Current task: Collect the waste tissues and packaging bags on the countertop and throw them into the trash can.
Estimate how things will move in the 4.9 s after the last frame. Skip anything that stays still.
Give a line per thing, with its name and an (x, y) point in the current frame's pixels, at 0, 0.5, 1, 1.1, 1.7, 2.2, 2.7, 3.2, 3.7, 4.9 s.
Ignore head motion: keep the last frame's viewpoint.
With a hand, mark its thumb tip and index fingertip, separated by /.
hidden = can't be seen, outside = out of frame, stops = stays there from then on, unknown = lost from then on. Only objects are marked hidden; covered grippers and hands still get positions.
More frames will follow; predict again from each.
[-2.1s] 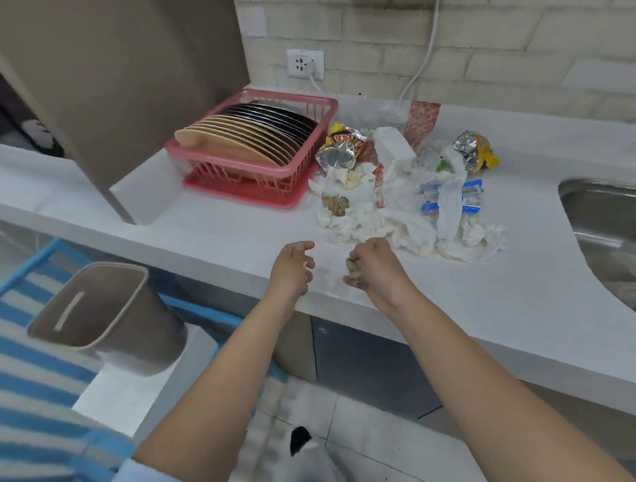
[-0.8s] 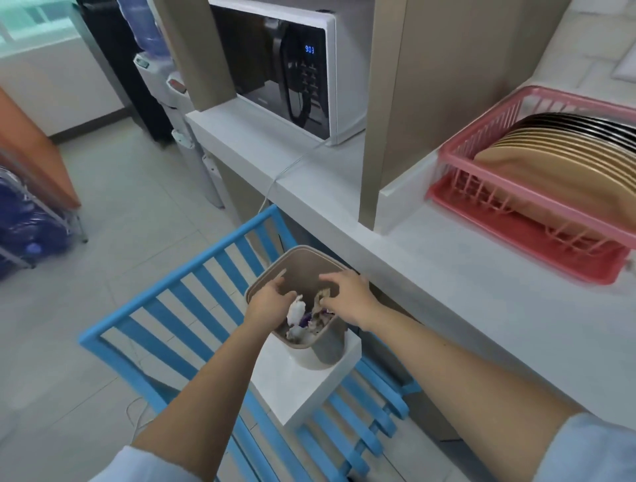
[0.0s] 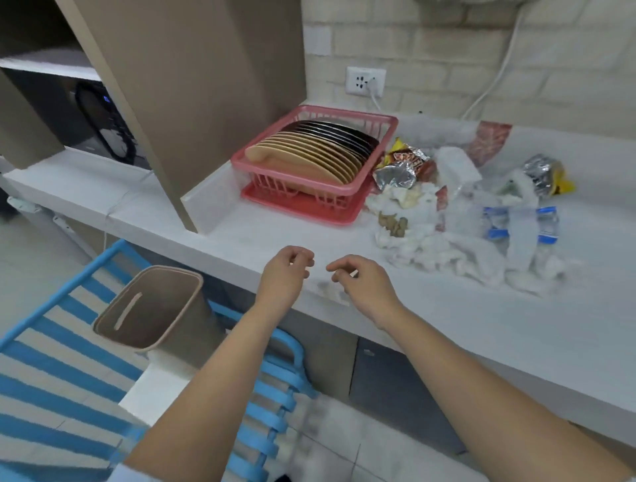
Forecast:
crumpled white tissue: (437, 248) (437, 248) (444, 238) (446, 236) (454, 224) (428, 214) (430, 207) (396, 225) (230, 257) hidden
crumpled white tissue: (479, 258) (479, 258) (479, 258) (479, 258) (479, 258) (462, 254) (500, 216) (422, 214) (262, 252) hidden
left hand: (302, 253)/(313, 256) (430, 255)/(435, 263) (455, 243)/(452, 231) (459, 234)/(450, 230) (453, 193)/(458, 205) (423, 181)/(433, 183) (459, 200)/(448, 202) (424, 213)/(421, 218) (244, 255)/(237, 248) (178, 239)/(191, 245)
right hand: (340, 270)/(326, 269) (479, 274)/(467, 265) (490, 259)/(487, 259) (496, 248)/(492, 251) (477, 225)/(473, 216) (458, 256)/(455, 241) (497, 218)/(482, 208) (421, 220)/(410, 222) (261, 246)/(253, 243) (219, 254)/(209, 254)

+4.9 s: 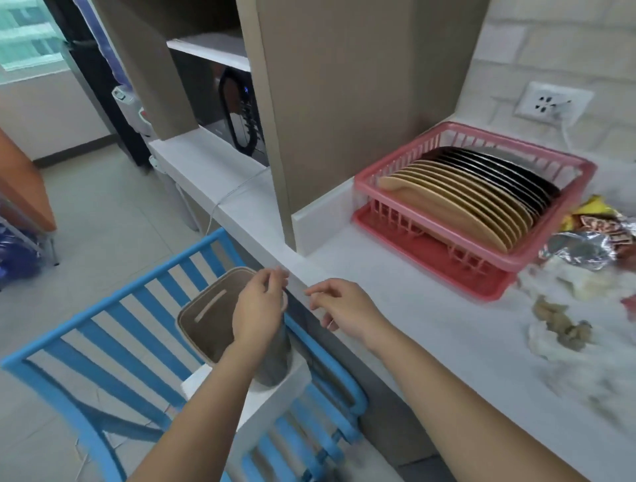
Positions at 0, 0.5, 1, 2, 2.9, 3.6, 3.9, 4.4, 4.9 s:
bunch of white tissue scraps: (601, 396) (601, 396) (619, 400) outside (385, 276) (241, 314) (237, 337) hidden hidden
left hand: (277, 266)/(288, 273) (510, 321)/(512, 319) (604, 409)/(588, 376) outside (352, 276)/(339, 284) (234, 306)/(233, 307) (232, 296)/(229, 309) (268, 270)/(279, 274) (485, 303)/(491, 305)
right hand: (317, 299)/(306, 295) (565, 343)/(548, 335) (634, 431)/outside outside (382, 251)/(390, 270) (247, 302)/(254, 294) (247, 321)/(252, 301) (303, 287)/(291, 290) (530, 341)/(517, 335)

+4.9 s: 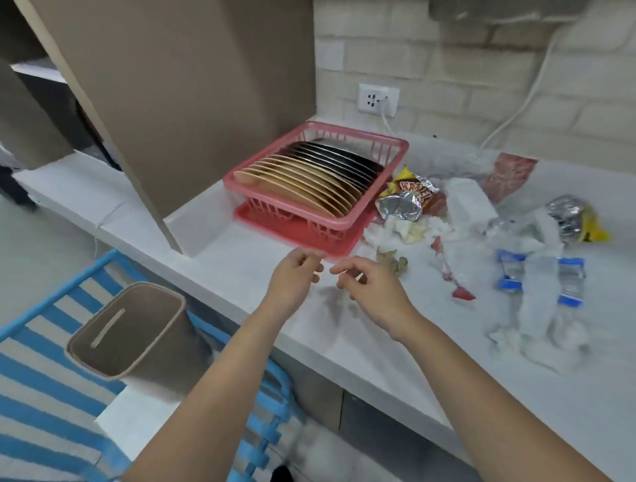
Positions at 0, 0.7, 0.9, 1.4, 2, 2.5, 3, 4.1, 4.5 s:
long white tissue strip: (540, 285) (540, 285) (540, 285) (596, 262) (583, 217) (561, 265) (480, 251) (201, 275) (129, 299)
twisted white tissue: (532, 350) (532, 350) (532, 350) (532, 350) (532, 350) (532, 350) (513, 348) (249, 298) (158, 300)
left hand: (316, 255)/(324, 256) (514, 305)/(522, 302) (544, 323)/(518, 299) (621, 236)/outside (612, 267)/(587, 222) (583, 237)/(572, 246) (522, 248)/(481, 241) (192, 279)/(205, 255) (130, 302)/(120, 293)
right hand: (342, 274)/(329, 271) (569, 330)/(560, 314) (589, 341)/(577, 327) (583, 266)/(585, 239) outside/(618, 206) (611, 296)/(609, 284) (506, 351)/(507, 328) (255, 295)/(233, 288) (164, 295)/(148, 291)

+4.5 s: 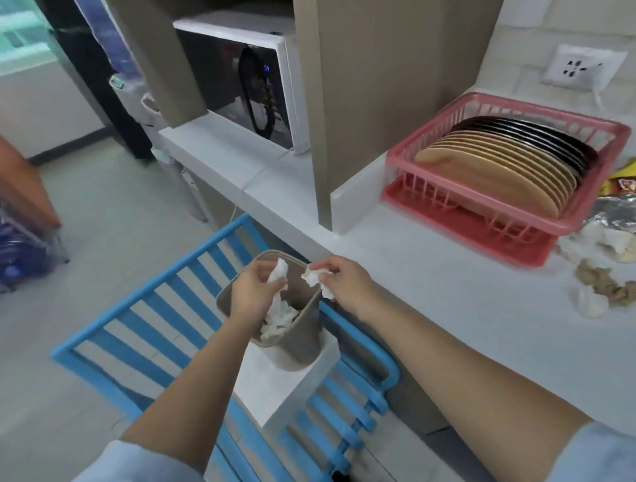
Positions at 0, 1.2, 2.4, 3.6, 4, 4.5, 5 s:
crumpled brown tissue: (606, 283) (606, 283) outside (410, 283) (297, 282) hidden hidden
small white tissue ball: (591, 302) (591, 302) hidden (361, 300) (271, 306) hidden hidden
left hand: (285, 275)/(276, 264) (367, 246)/(372, 254) outside (332, 240)/(355, 284) (275, 297)/(264, 294) (263, 284)/(257, 278) (335, 253)/(341, 257)
right hand: (324, 275)/(310, 269) (408, 260)/(391, 258) outside (417, 269)/(411, 275) (293, 285)/(287, 279) (279, 291)/(282, 278) (374, 269)/(364, 267)

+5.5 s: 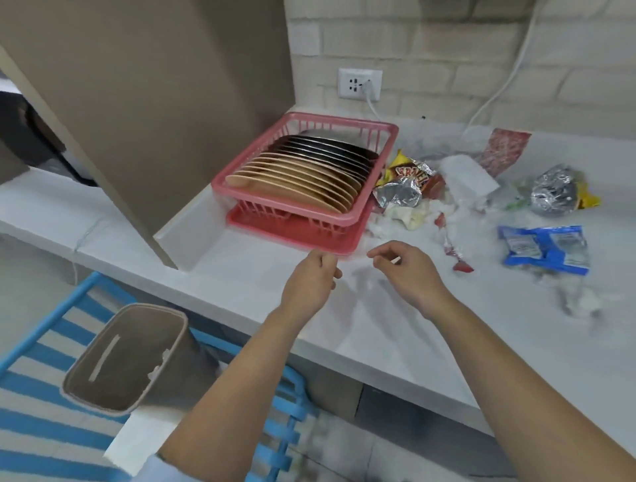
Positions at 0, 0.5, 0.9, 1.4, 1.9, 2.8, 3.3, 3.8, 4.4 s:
clear plastic wrapper with red edge: (462, 244) (462, 244) (498, 220) (514, 211) (497, 218) (421, 186) (383, 140) (391, 156) (416, 184)
yellow and brown foil snack bag: (402, 183) (402, 183) (402, 183) (402, 183) (402, 183) (402, 183) (402, 180) (419, 158) (454, 161)
left hand: (328, 257)/(336, 265) (410, 254)/(417, 267) (461, 228)/(454, 219) (490, 192)/(473, 215) (502, 214)/(511, 192) (423, 162)/(424, 175) (394, 143)/(391, 125) (414, 145)/(390, 137) (443, 181)/(434, 175)
right hand: (376, 255)/(367, 253) (491, 291)/(468, 248) (535, 223)/(532, 218) (543, 202)/(567, 169) (530, 208)/(533, 178) (461, 191)/(454, 186) (410, 189)/(424, 159) (417, 166)/(436, 141) (448, 167)/(489, 144)

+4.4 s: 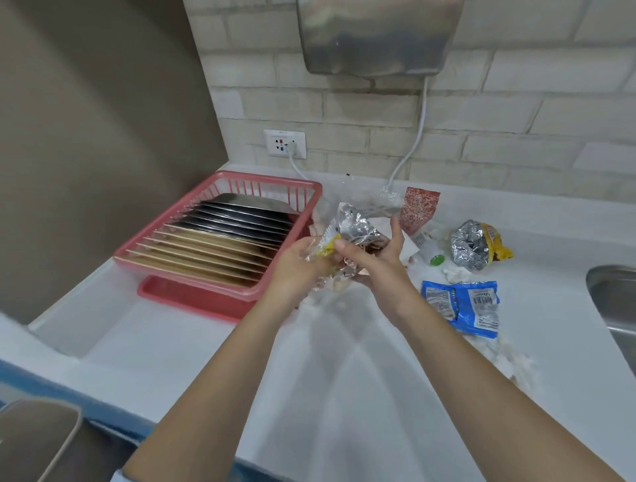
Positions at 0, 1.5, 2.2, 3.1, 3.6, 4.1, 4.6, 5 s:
clear plastic wrapper with red edge: (316, 256) outside outside outside hidden hidden hidden hidden
yellow and brown foil snack bag: (350, 234) (27, 417) (9, 445) (46, 452) stops
yellow-stained crumpled tissue: (338, 283) (338, 283) (338, 283) (338, 283) (338, 283) (338, 283) (335, 279) (323, 277)
small white tissue scrap: (302, 291) (302, 291) (302, 291) (302, 291) (302, 291) (303, 285) (304, 280) (305, 276)
left hand: (341, 254)/(335, 245) outside outside (7, 406)/(24, 395) (212, 350)/(222, 344) (308, 319)/(318, 297) (309, 291)/(305, 279) (305, 292)/(306, 279)
right hand: (335, 246)/(387, 213) (13, 427)/(15, 403) (7, 459)/(17, 428) (37, 394)/(27, 391) (240, 356)/(233, 347) (360, 326)/(351, 320) (339, 292)/(344, 269) (327, 284)/(327, 262)

